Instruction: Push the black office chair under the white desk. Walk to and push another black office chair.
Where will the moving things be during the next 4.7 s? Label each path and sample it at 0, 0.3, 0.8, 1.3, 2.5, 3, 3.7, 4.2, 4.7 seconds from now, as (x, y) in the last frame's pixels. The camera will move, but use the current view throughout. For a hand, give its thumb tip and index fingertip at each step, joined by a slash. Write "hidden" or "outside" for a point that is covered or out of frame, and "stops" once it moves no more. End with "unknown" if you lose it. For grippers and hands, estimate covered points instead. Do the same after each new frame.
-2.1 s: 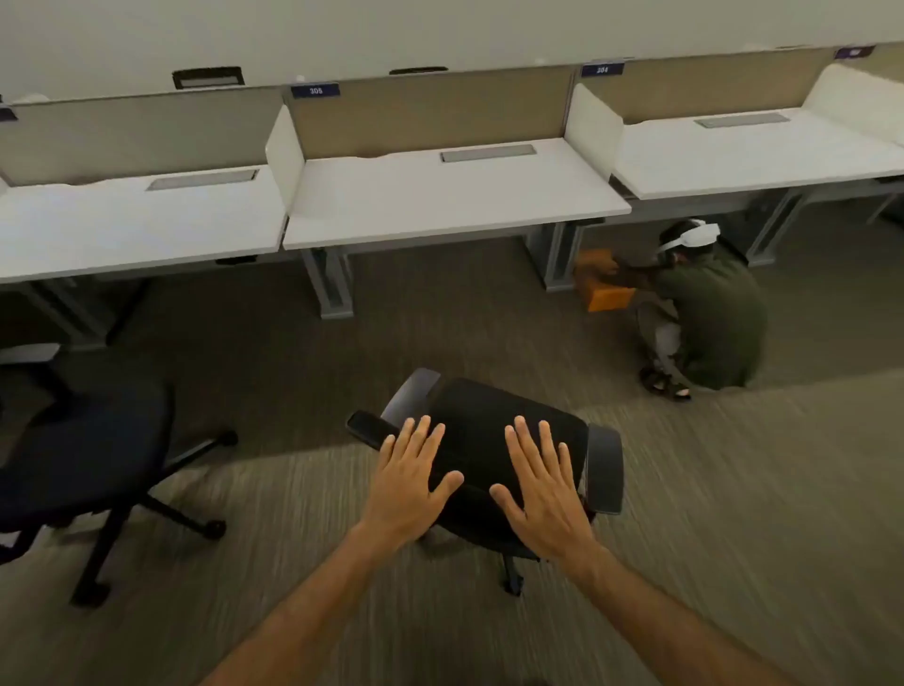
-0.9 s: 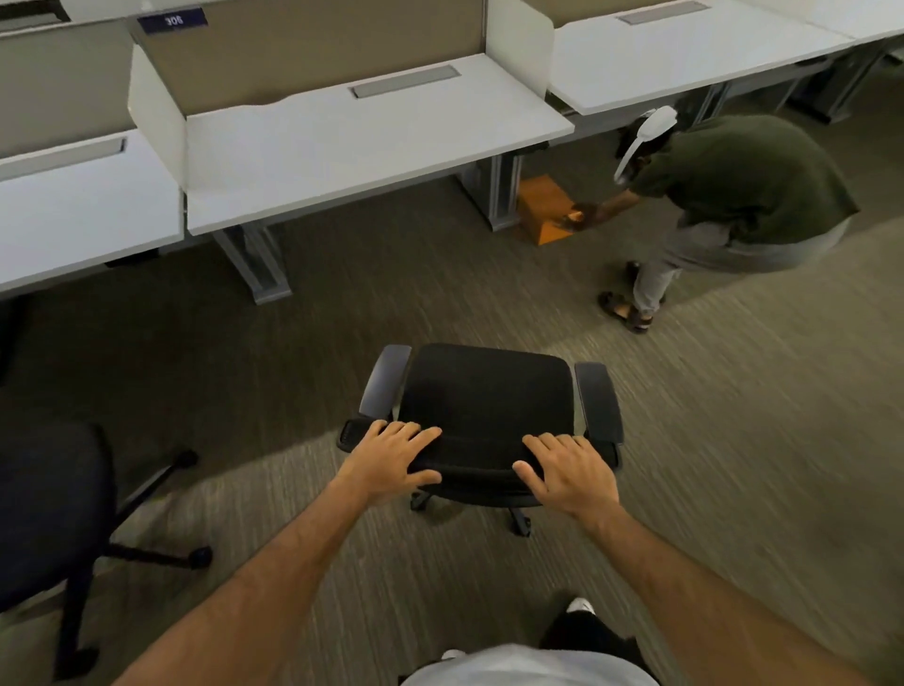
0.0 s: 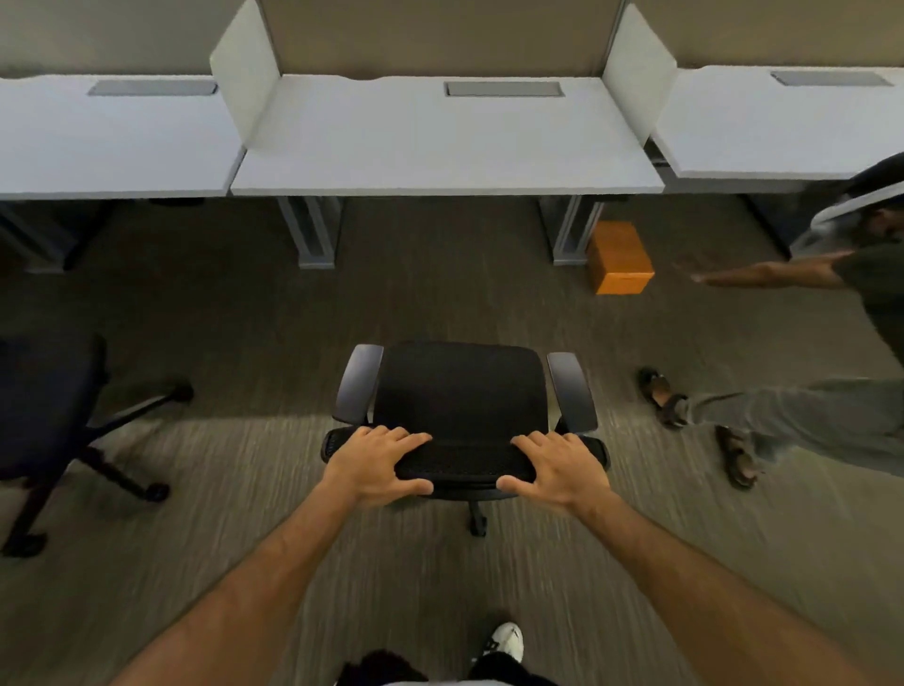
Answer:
black office chair: (463, 420) (463, 390) (456, 338) (451, 310) (449, 268) (433, 270) stops
left hand: (434, 480)/(429, 431) (442, 430)/(431, 391) (431, 341)/(423, 315) (423, 290)/(417, 272) (425, 194)/(419, 193) (325, 118)/(295, 105) outside outside unknown
right hand: (499, 475)/(517, 438) (499, 423)/(517, 398) (480, 336)/(498, 322) (468, 286)/(485, 281) (468, 186)/(477, 201) (365, 97)/(354, 106) outside outside outside

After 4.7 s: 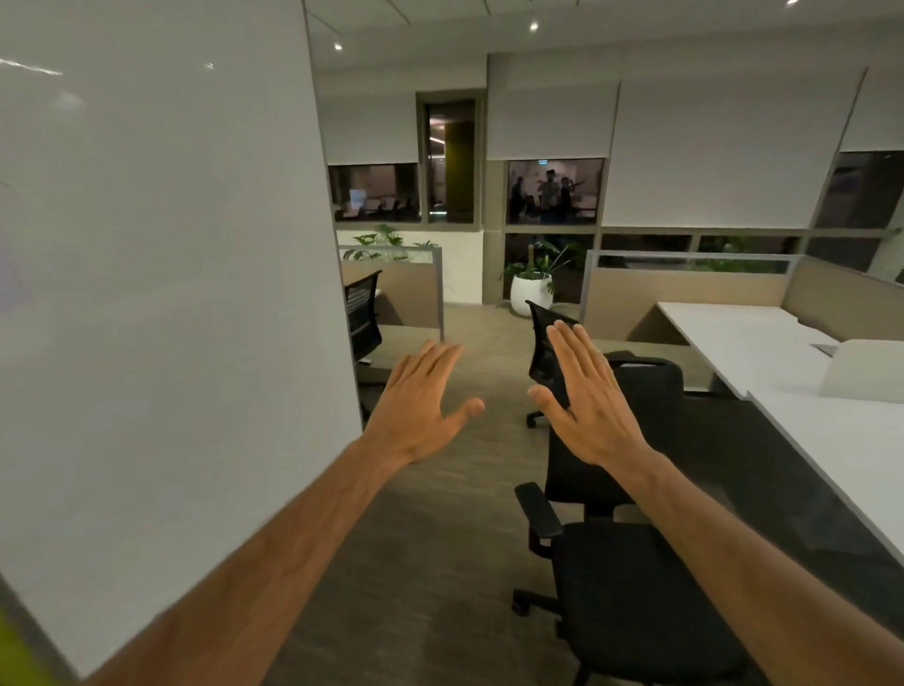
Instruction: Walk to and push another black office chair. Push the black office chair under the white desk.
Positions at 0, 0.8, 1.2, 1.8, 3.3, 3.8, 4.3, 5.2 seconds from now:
left hand: (482, 397)/(459, 341) (440, 330)/(431, 303) (446, 311)/(442, 290) (490, 298)/(490, 282) (624, 360)/(645, 373) (613, 354)/(624, 363) (610, 352)/(618, 363) (567, 358)/(581, 366)
right hand: (532, 384)/(555, 326) (457, 332)/(473, 307) (461, 313)/(479, 295) (503, 298)/(520, 289) (604, 351)/(623, 361) (593, 352)/(600, 364) (591, 355)/(594, 372) (553, 368)/(565, 389)

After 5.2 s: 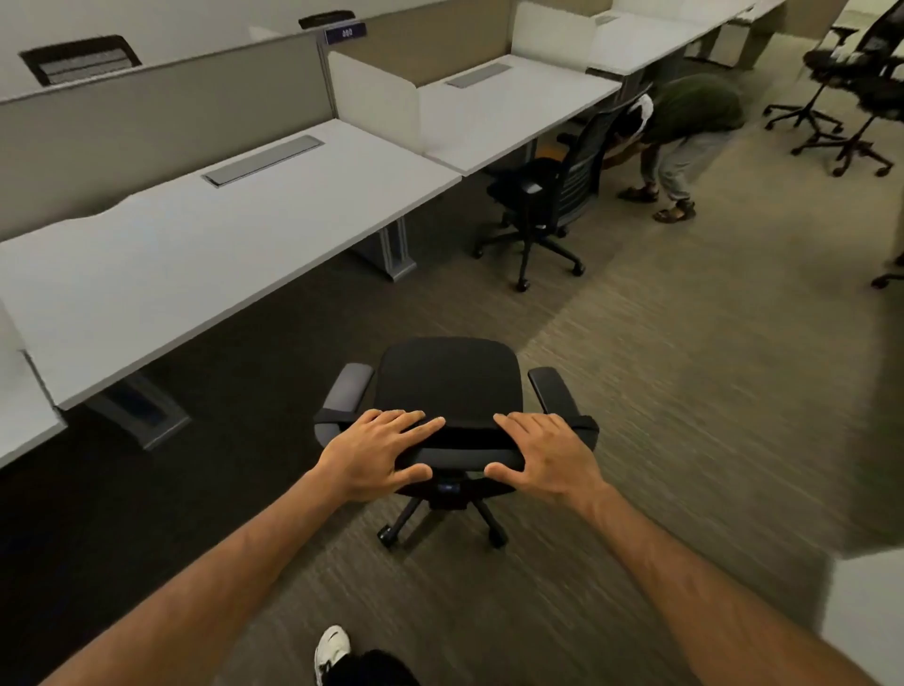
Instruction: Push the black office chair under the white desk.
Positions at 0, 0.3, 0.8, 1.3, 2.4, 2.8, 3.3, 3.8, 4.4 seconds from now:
black office chair with grey trim: (452, 413) (470, 407) (487, 371) (516, 319) (513, 271) (448, 249) (399, 226) (387, 208) (388, 200)
left hand: (434, 466)/(444, 414) (480, 459)/(478, 406) (541, 408)/(519, 363) (584, 328)/(547, 312) (548, 275)/(506, 276) (480, 255)/(448, 255) (415, 228)/(389, 231) (392, 206)/(367, 212) (370, 194)/(346, 203)
right hand: (485, 464)/(500, 414) (525, 447)/(524, 398) (570, 386)/(556, 351) (604, 317)/(581, 296) (568, 265)/(541, 250) (502, 243)/(482, 231) (441, 225)/(430, 214) (415, 200)/(404, 193) (387, 169)/(375, 182)

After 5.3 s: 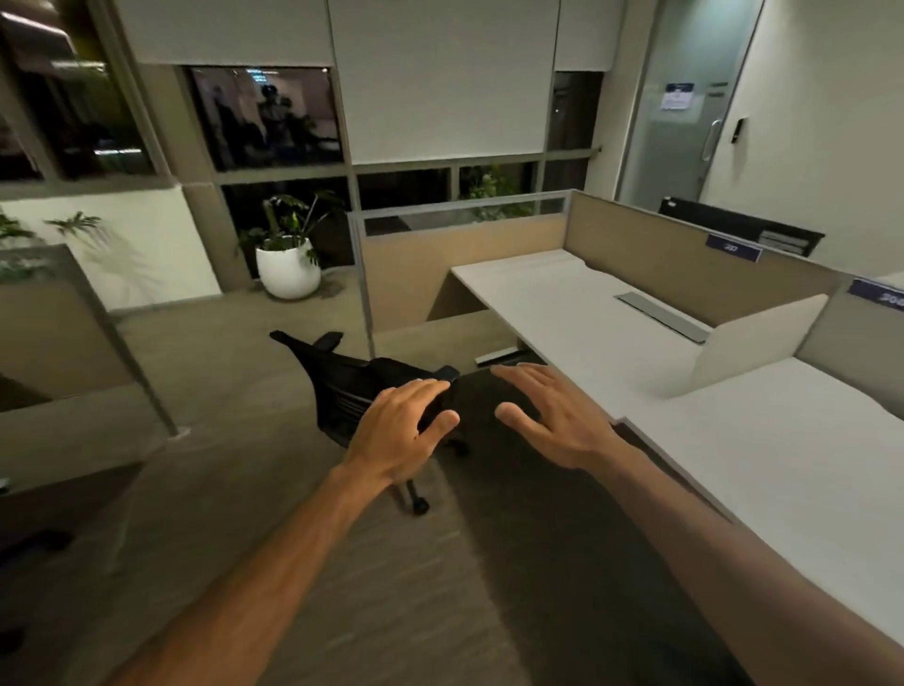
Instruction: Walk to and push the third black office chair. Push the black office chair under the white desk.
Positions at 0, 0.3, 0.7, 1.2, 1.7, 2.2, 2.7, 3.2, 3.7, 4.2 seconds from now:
black mesh-back office chair: (364, 396) (364, 396) (364, 396) (364, 396) (364, 396) (364, 396) (364, 396) (370, 388) (362, 381) (365, 372)
left hand: (450, 405)/(440, 381) (303, 375)/(297, 343) (209, 354)/(189, 321) (166, 282)/(143, 260) (198, 262)/(190, 245) (275, 263)/(280, 252) (306, 325)/(319, 321) (297, 341)/(309, 345) (294, 340)/(308, 345) (304, 335)/(318, 339)
right hand: (491, 401)/(487, 361) (325, 373)/(332, 326) (210, 351)/(220, 306) (180, 281)/(185, 251) (211, 260)/(223, 241) (284, 255)/(301, 242) (325, 316)/(347, 311) (326, 351)/(344, 356) (323, 347)/(343, 362) (332, 341)/(352, 359)

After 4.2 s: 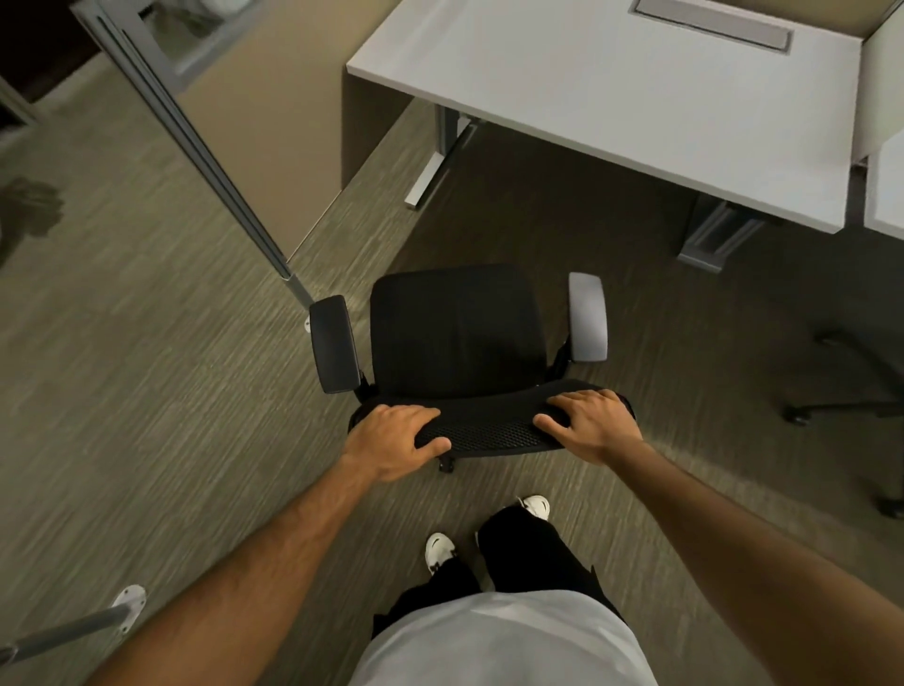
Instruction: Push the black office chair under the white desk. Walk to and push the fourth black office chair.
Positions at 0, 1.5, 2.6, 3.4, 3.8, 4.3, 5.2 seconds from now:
black mesh-back office chair: (466, 365) (503, 207) (522, 137) (601, 98) hidden hidden hidden
left hand: (447, 435)/(434, 405) (459, 196)/(456, 197) (487, 136)/(483, 143) (859, 40)/(877, 24) outside outside outside
right hand: (537, 410)/(551, 398) (534, 215)/(548, 227) (558, 154)/(572, 176) outside outside outside outside

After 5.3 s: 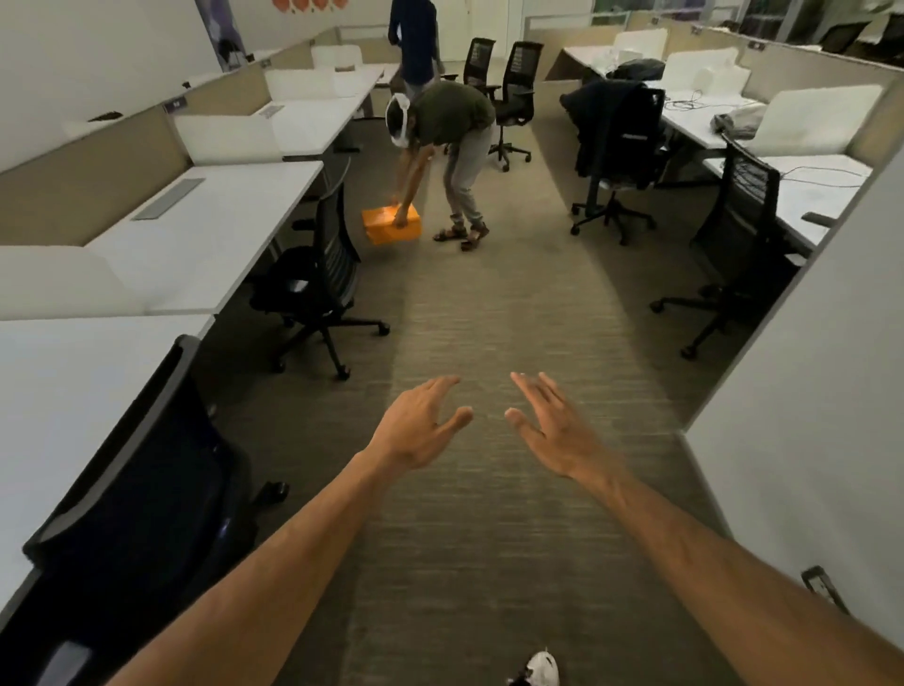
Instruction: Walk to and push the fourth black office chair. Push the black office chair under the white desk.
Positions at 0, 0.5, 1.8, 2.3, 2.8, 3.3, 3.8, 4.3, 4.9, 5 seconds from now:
left hand: (473, 407)/(454, 374) (498, 282)/(483, 271) (430, 163)/(418, 165) (393, 154)/(383, 155) (351, 160)/(344, 162) (341, 180)/(327, 187) (336, 175)/(325, 194) (312, 175)/(301, 194) (291, 176)/(279, 195) (290, 177)/(279, 196)
right hand: (512, 409)/(517, 373) (519, 280)/(521, 268) (440, 158)/(436, 160) (404, 143)/(400, 146) (361, 153)/(352, 155) (347, 166)/(336, 170) (338, 165)/(334, 178) (314, 166)/(313, 180) (292, 167)/(296, 179) (292, 168)/(293, 181)

